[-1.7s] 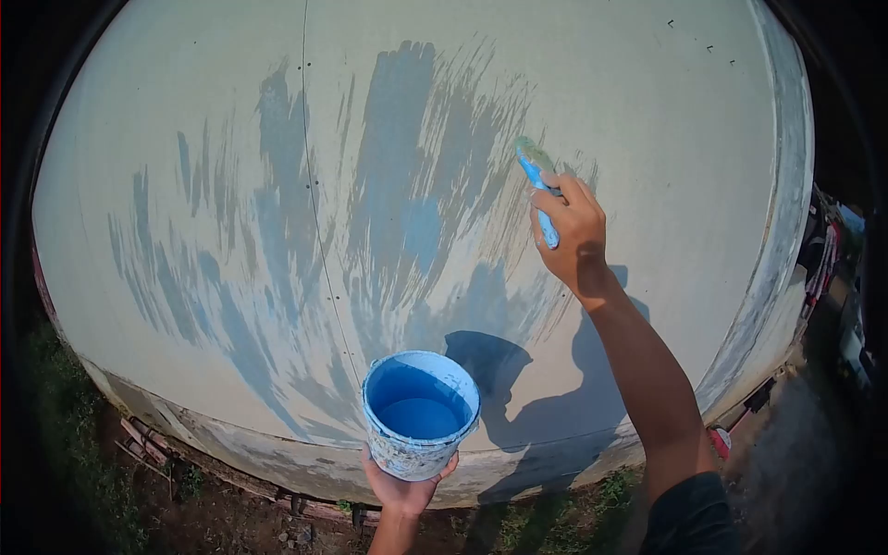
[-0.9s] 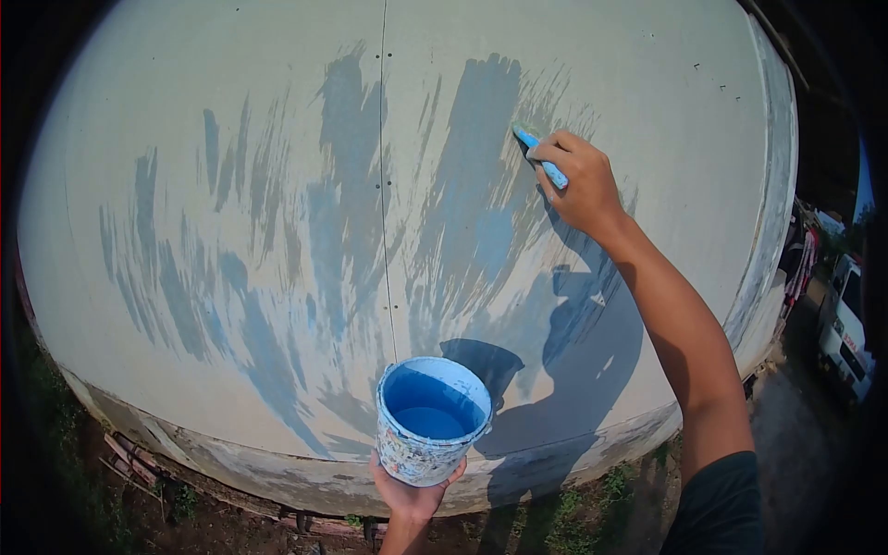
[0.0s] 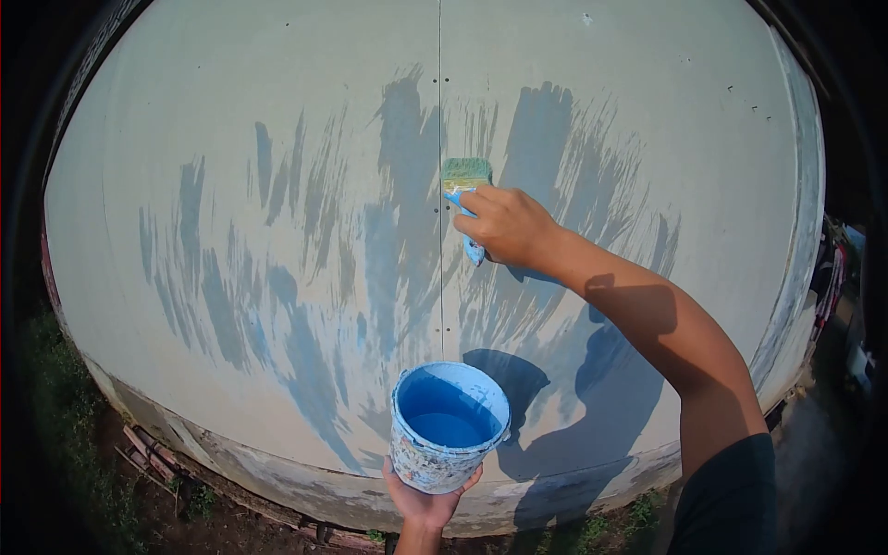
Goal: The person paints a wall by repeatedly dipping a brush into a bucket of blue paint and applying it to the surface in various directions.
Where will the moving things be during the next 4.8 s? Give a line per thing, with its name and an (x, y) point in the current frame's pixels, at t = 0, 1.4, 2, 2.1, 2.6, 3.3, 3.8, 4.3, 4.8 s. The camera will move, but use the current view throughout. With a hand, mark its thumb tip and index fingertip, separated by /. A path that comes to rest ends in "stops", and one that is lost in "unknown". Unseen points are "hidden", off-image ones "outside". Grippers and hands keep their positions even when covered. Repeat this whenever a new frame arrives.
paint-splattered bucket of blue paint: (448, 426) (450, 483) (468, 475) (473, 473) (521, 464) (595, 420) (641, 388) (618, 422) (615, 425)
blue-handled paintbrush: (468, 205) (489, 472) (530, 455) (537, 453) (578, 455) (678, 397) (718, 276) (681, 351) (700, 299)
left hand: (385, 455)/(430, 426) (384, 503)/(415, 475) (403, 493)/(438, 469) (409, 493)/(446, 470) (461, 482)/(497, 461) (556, 442)/(587, 422) (605, 413)/(630, 390) (589, 449)/(612, 423) unknown
right hand: (477, 230)/(472, 226) (486, 479)/(488, 472) (546, 445)/(543, 439) (556, 445)/(551, 440) (587, 456)/(583, 454) (683, 401)/(684, 394) (714, 285)/(721, 274) (685, 366)/(685, 352) (702, 313)/(703, 307)

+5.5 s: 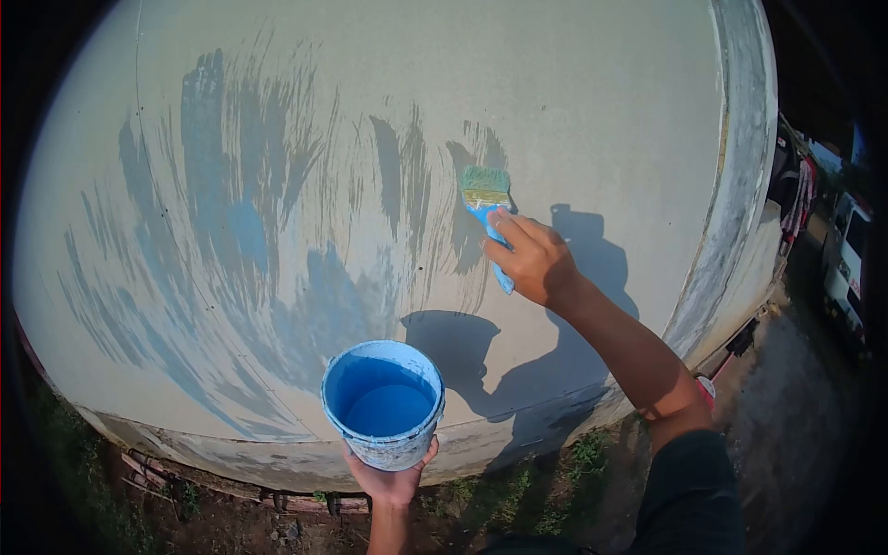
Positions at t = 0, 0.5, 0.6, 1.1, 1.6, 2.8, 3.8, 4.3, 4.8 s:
paint-splattered bucket of blue paint: (384, 404) (380, 407) (381, 408) (365, 420) (370, 423) (423, 400) (426, 398) (418, 385) (366, 420)
blue-handled paintbrush: (493, 223) (487, 305) (487, 273) (464, 363) (445, 358) (445, 386) (459, 392) (431, 260) (440, 348)
left hand: (346, 433)/(387, 403) (342, 438)/(387, 406) (341, 438)/(385, 406) (330, 448)/(367, 417) (329, 450)/(364, 419) (358, 428)/(390, 398) (377, 424)/(415, 400) (370, 419)/(407, 385) (327, 456)/(357, 421)
right hand: (500, 250)/(494, 242) (500, 330)/(489, 318) (494, 305)/(486, 293) (472, 377)/(463, 371) (452, 368)/(445, 362) (446, 395)/(445, 386) (477, 410)/(468, 397) (446, 286)/(431, 276) (452, 372)/(438, 360)

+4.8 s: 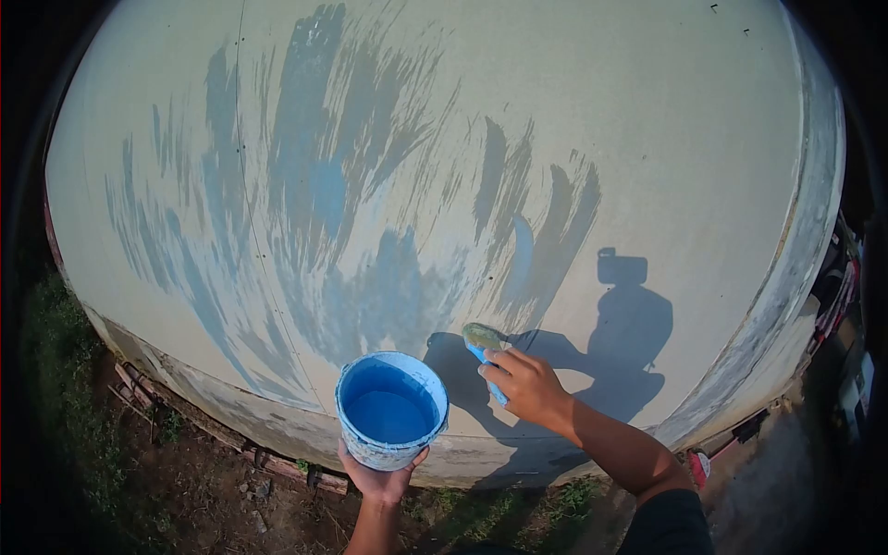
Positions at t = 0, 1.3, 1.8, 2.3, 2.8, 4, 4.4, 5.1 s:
paint-splattered bucket of blue paint: (391, 409) (390, 410) (381, 427) (399, 431) (420, 433) (386, 433) (362, 435) (359, 445)
blue-handled paintbrush: (490, 359) (499, 313) (538, 322) (490, 417) (596, 302) (473, 399) (452, 372) (465, 350)
left hand: (341, 434)/(382, 408) (342, 425)/(388, 404) (333, 441)/(377, 422) (353, 450)/(398, 431) (377, 448)/(418, 429) (331, 445)/(374, 424) (308, 441)/(339, 420) (309, 458)/(344, 438)
right hand: (494, 386)/(485, 371) (501, 334)/(495, 325) (538, 348)/(534, 335) (494, 431)/(489, 423) (588, 331)/(588, 318) (476, 424)/(466, 411) (445, 393)/(441, 383) (459, 372)/(455, 364)

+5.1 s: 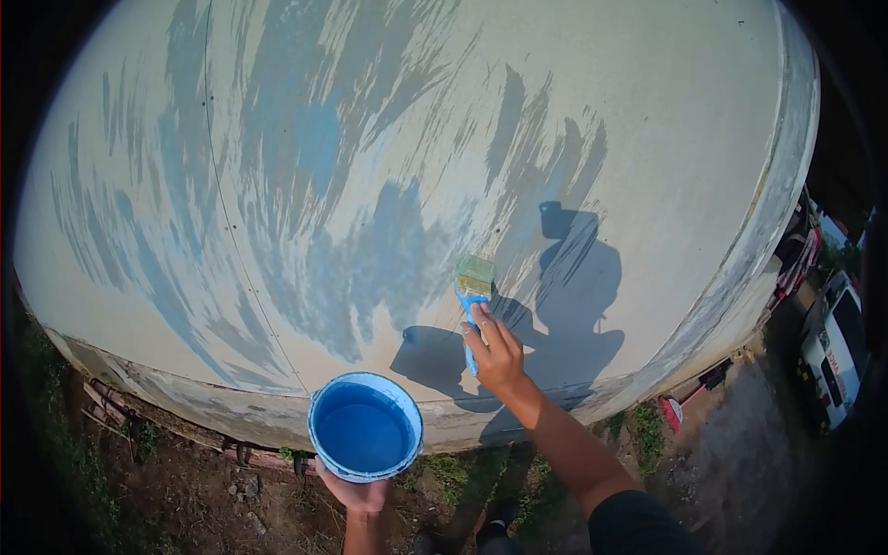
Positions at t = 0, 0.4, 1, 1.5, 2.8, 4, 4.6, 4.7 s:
paint-splattered bucket of blue paint: (365, 427) (353, 431) (373, 436) hidden (413, 432) (595, 325) (571, 320) (567, 325)
blue-handled paintbrush: (473, 308) (438, 378) (442, 405) (427, 426) (471, 437) (704, 189) (649, 243) (662, 219)
right hand: (469, 332)/(465, 324) (446, 395)/(437, 385) (461, 397)/(461, 385) (424, 424)/(427, 418) (480, 447)/(481, 434) (700, 214)/(706, 198) (651, 257)/(653, 246) (666, 239)/(668, 226)

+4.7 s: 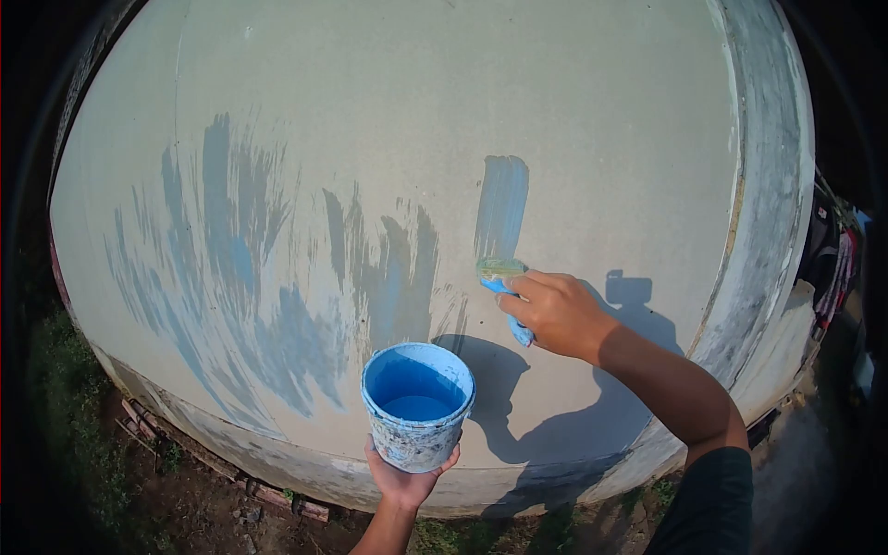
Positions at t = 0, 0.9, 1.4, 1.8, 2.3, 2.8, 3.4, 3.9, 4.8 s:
paint-splattered bucket of blue paint: (418, 407) (404, 423) (414, 425) (427, 430) (434, 436) (444, 456) (430, 461) (407, 473) (391, 462)
blue-handled paintbrush: (506, 296) (597, 211) (567, 324) (551, 373) (554, 397) (625, 320) (580, 326) (486, 408) (468, 267)
left hand: (371, 428)/(424, 405) (364, 444)/(419, 419) (377, 447)/(431, 423) (388, 452)/(443, 428) (399, 459)/(450, 435) (409, 473)/(461, 450) (397, 483)/(443, 458) (373, 496)/(409, 468) (349, 481)/(390, 457)
right hand: (522, 317)/(512, 303) (592, 236)/(590, 221) (574, 344)/(567, 327) (560, 393)/(553, 382) (558, 408)/(552, 399) (625, 341)/(623, 326) (585, 346)/(578, 332) (499, 427)/(487, 416) (478, 289)/(467, 277)

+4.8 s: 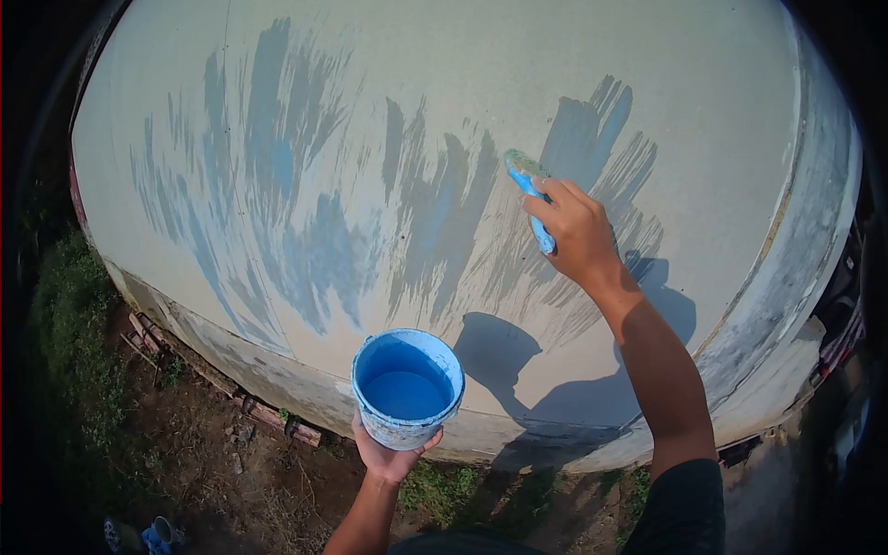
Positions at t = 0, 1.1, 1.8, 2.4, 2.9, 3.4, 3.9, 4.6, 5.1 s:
paint-splattered bucket of blue paint: (407, 388) (404, 382) (398, 385) (369, 397) (373, 397) (391, 402) (393, 418) (391, 413) (397, 404)
blue-handled paintbrush: (531, 196) (484, 274) (519, 274) (481, 266) (454, 337) (434, 389) (415, 411) (420, 410) (439, 398)
left hand: (360, 403)/(406, 383) (353, 395)/(403, 379) (350, 399)/(395, 382) (321, 417)/(364, 393) (327, 413)/(366, 392) (328, 406)/(360, 386) (328, 421)/(360, 399) (327, 419)/(360, 397) (340, 414)/(374, 395)
right hand: (536, 220)/(529, 205) (486, 293)/(483, 285) (521, 300)/(513, 285) (478, 287)/(471, 273) (450, 341)/(454, 336) (433, 385)/(434, 382) (407, 413)/(410, 410) (412, 413)/(416, 409) (445, 401)/(446, 392)

